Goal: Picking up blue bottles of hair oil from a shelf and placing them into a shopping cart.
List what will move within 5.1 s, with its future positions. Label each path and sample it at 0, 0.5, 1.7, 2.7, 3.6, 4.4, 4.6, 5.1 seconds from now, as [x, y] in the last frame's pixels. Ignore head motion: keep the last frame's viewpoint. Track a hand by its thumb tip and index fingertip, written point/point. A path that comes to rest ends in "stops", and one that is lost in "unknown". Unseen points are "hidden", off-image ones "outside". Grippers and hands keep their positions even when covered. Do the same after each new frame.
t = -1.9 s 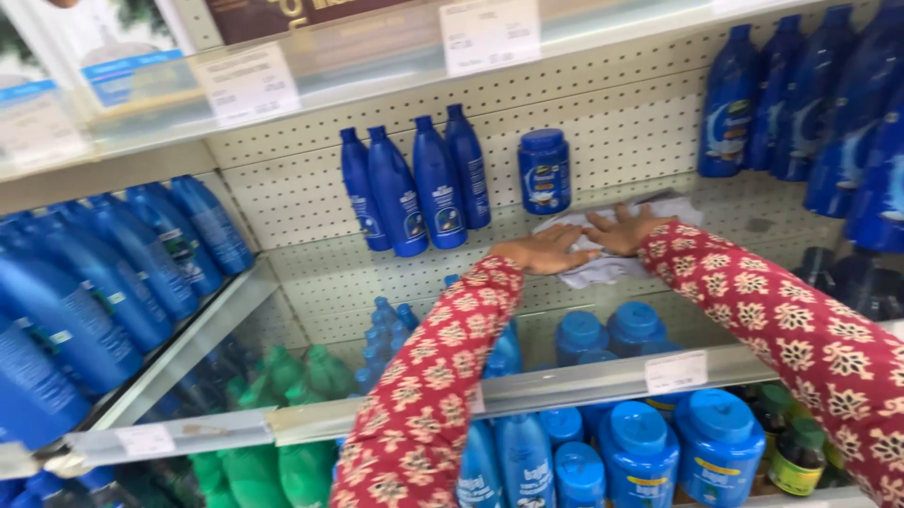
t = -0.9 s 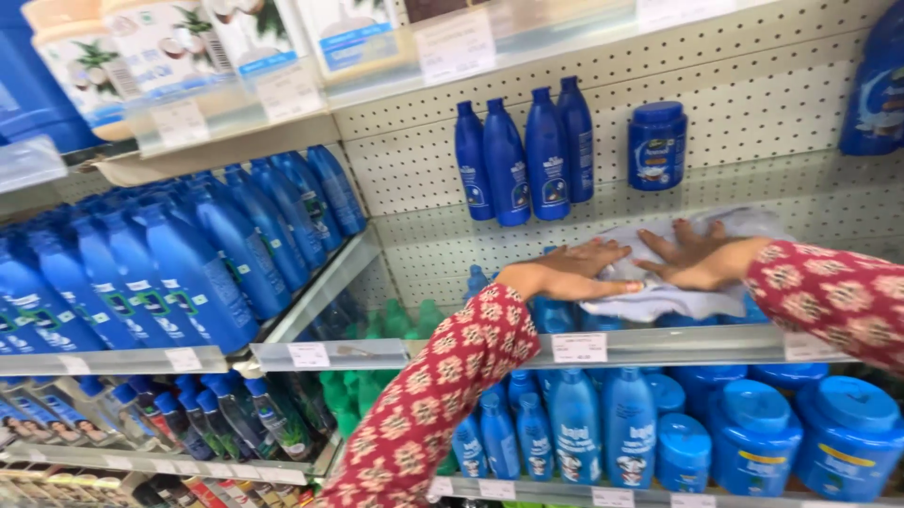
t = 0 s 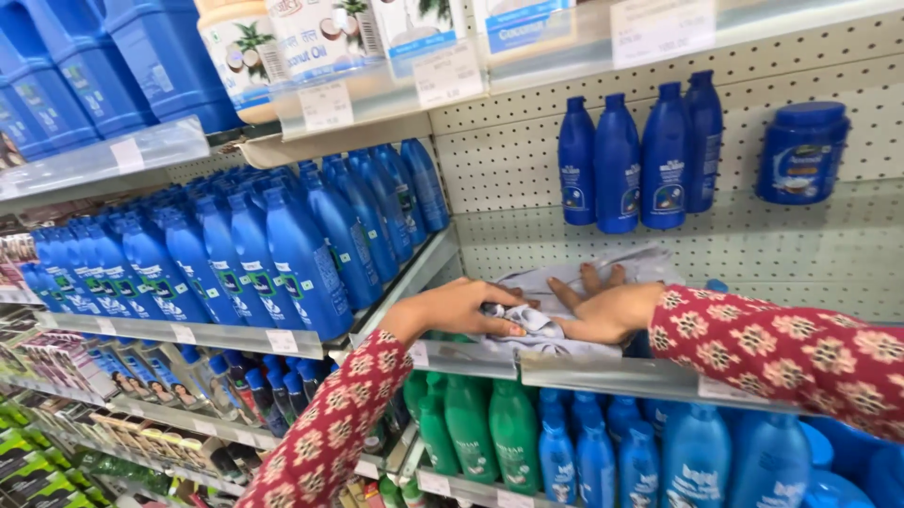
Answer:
grey cleaning cloth: [565, 303] [489, 232] [487, 294] outside outside outside outside outside
left hand: [515, 336]/[521, 305] [477, 249]/[471, 232] [446, 322]/[444, 294] outside outside outside outside outside
right hand: [554, 324]/[553, 282] [492, 240]/[482, 217] [481, 311]/[471, 273] outside outside outside outside outside

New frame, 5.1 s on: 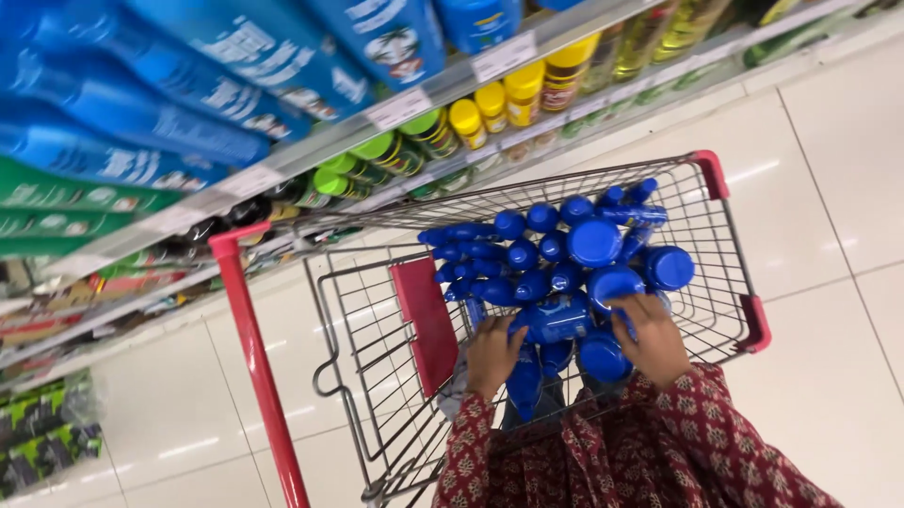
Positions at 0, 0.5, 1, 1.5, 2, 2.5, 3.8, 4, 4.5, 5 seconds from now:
blue hair oil jar: [616, 289] [607, 291] [630, 297] [586, 254] hidden hidden hidden hidden hidden hidden
left hand: [526, 329]/[513, 317] [601, 306]/[584, 282] [618, 344]/[574, 258] [612, 293]/[532, 195] unknown
right hand: [611, 324]/[605, 307] [597, 319]/[615, 260] [610, 331]/[640, 254] [613, 308]/[678, 172] unknown

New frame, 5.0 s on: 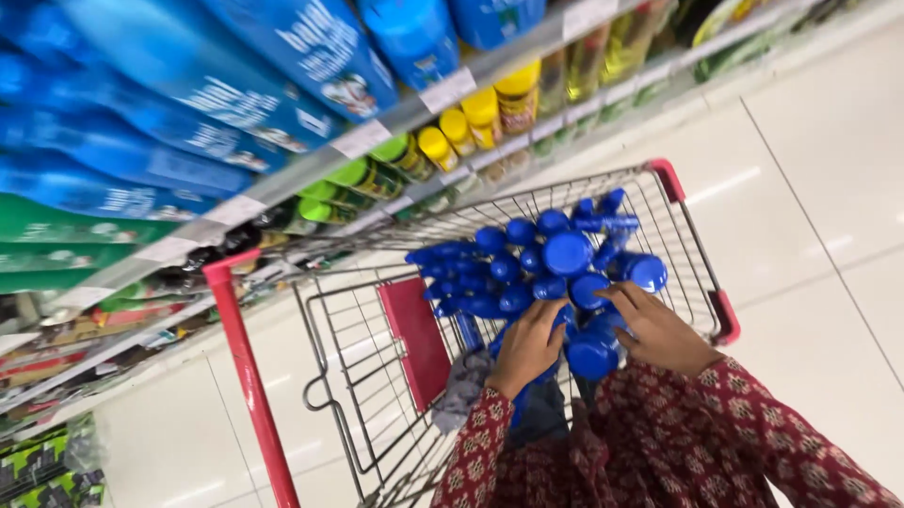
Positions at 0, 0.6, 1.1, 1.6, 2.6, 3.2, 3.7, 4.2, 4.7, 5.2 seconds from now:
blue hair oil jar: [592, 353] [582, 342] [579, 313] [576, 403] hidden hidden hidden hidden hidden hidden
left hand: [563, 324]/[564, 297] [564, 361]/[560, 330] [567, 336]/[556, 282] [566, 273]/[461, 191] unknown
right hand: [615, 330]/[598, 292] [608, 367]/[580, 304] [591, 341]/[587, 275] [578, 238]/[606, 89] unknown

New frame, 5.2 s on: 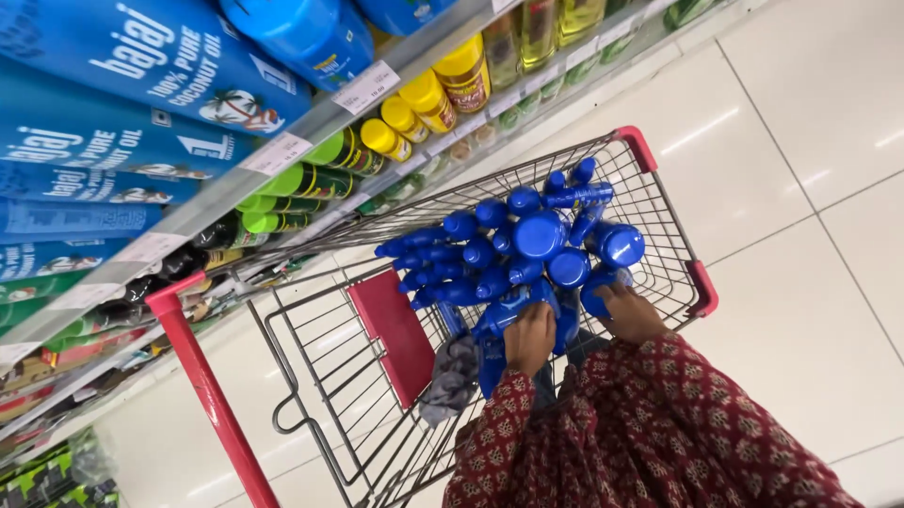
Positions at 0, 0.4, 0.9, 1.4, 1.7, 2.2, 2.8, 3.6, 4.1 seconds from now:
blue hair oil jar: [511, 309] [512, 315] [499, 320] [492, 322] [491, 329] [490, 337] outside hidden hidden
left hand: [551, 312]/[547, 315] [502, 319]/[495, 328] [522, 324]/[515, 327] [506, 306]/[518, 310] [509, 320]/[496, 319] [499, 331]/[476, 301] [420, 379]/[212, 277] unknown
right hand: [595, 318]/[594, 287] [546, 334]/[527, 292] [543, 312]/[515, 285] [532, 343]/[527, 293] [536, 334]/[536, 287] [531, 314]/[529, 288] [452, 319]/[434, 172] unknown

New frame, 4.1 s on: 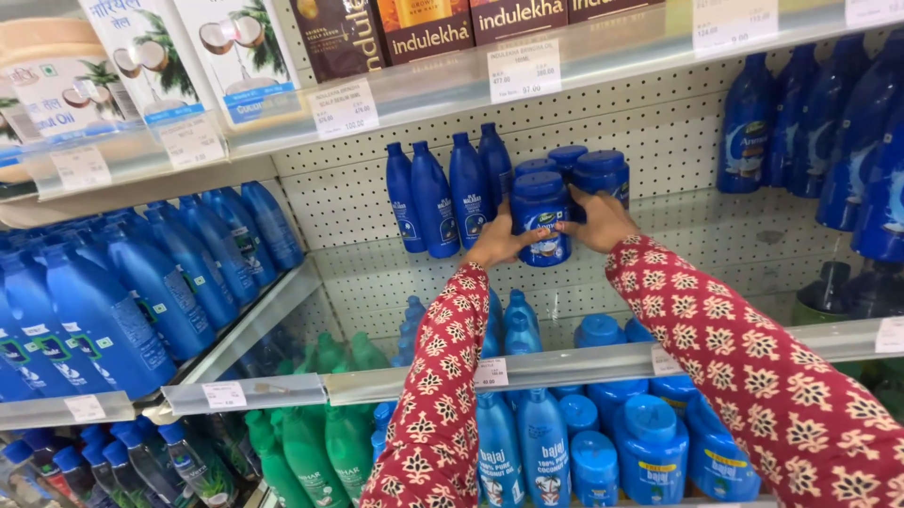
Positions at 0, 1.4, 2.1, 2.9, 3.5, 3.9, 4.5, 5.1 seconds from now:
blue hair oil jar: outside outside outside outside outside outside [715, 469] [603, 225]
left hand: [548, 233]/[506, 192] [570, 232]/[512, 192] outside outside outside outside outside/[618, 422] [614, 227]/[589, 227]
right hand: [557, 228]/[574, 183] [586, 226]/[621, 187] outside outside outside outside outside/[755, 420] [610, 261]/[623, 207]

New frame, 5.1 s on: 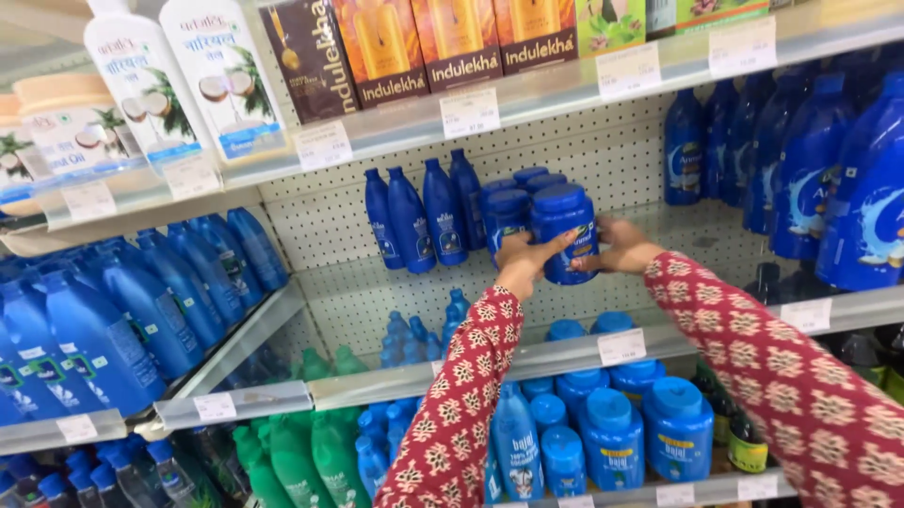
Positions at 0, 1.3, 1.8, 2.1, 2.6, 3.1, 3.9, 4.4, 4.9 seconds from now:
blue hair oil jar: [565, 234] [559, 205] stops
blue hair oil jar: outside outside outside outside outside outside outside [512, 368] [506, 241]
left hand: [573, 234]/[554, 237] [574, 358]/[559, 336] outside outside outside outside outside [580, 405]/[482, 341] [529, 263]/[475, 246]
right hand: [575, 266]/[583, 219] [614, 329]/[617, 308] outside outside outside outside outside [568, 416]/[571, 329] [527, 276]/[535, 206]

